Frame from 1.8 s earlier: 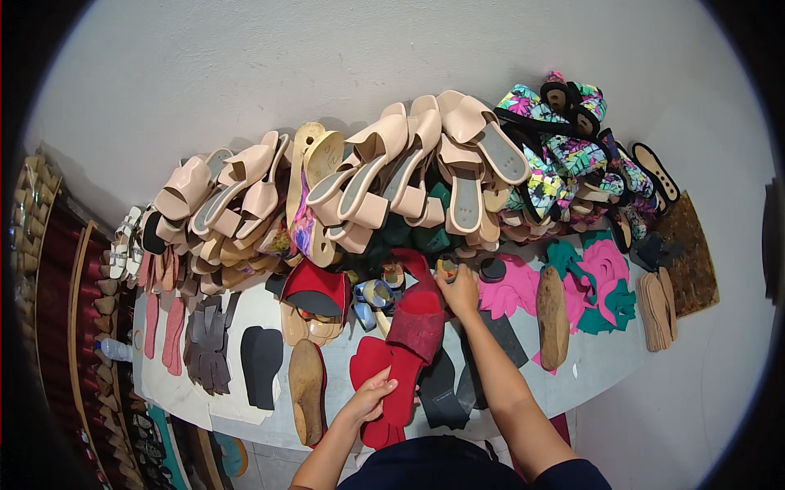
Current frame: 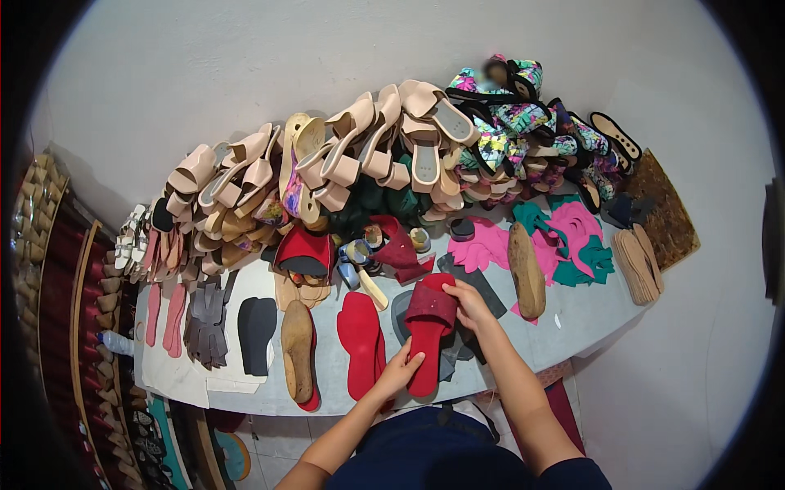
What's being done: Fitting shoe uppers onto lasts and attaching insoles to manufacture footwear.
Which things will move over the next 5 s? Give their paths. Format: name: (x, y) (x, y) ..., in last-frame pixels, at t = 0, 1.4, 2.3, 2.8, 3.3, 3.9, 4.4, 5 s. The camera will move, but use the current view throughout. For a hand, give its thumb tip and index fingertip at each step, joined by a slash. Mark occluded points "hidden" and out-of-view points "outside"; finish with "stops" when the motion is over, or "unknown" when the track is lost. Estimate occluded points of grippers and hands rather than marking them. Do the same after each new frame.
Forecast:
left hand: (425, 354)/(418, 332) (419, 368)/(409, 356) (420, 377)/(413, 367) (416, 390)/(413, 376) (414, 383)/(410, 369) (417, 375)/(416, 368) (425, 381)/(416, 360) (433, 383)/(424, 358)
right hand: (445, 284)/(437, 279) (431, 285)/(432, 281) (450, 302)/(455, 286) (406, 352)/(401, 330) (417, 344)/(413, 326) (431, 373)/(434, 350) (433, 365)/(437, 353) (438, 350)/(433, 350)

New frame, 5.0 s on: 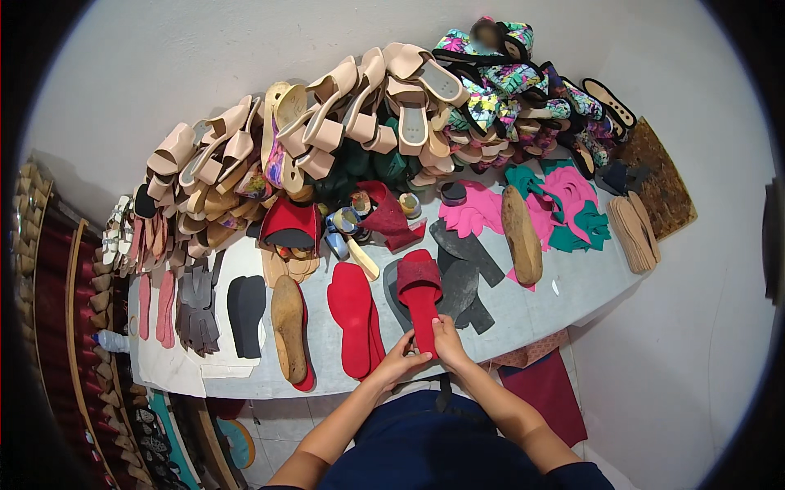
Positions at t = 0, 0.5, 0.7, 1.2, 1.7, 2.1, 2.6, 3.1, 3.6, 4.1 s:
red heeled sandal with glittery strap: (421, 304) (421, 304) (420, 304) (421, 305) (418, 310) (407, 304) (314, 324) (194, 410) (132, 441) (80, 405)
left hand: (432, 354)/(421, 328) (413, 354)/(418, 332) (416, 360)/(419, 335) (430, 347)/(418, 325) (419, 359)/(413, 338) (412, 357)/(406, 335) (346, 375)/(338, 352) (226, 441)/(223, 425) (152, 454)/(151, 446) (91, 411)/(94, 410)
right hand: (435, 319)/(430, 320) (434, 316)/(430, 317) (433, 315)/(427, 318) (434, 318)/(435, 315) (443, 281)/(427, 280) (429, 257)/(421, 254) (309, 265)/(302, 266) (171, 367)/(168, 369) (126, 430)/(126, 428) (82, 401)/(80, 395)

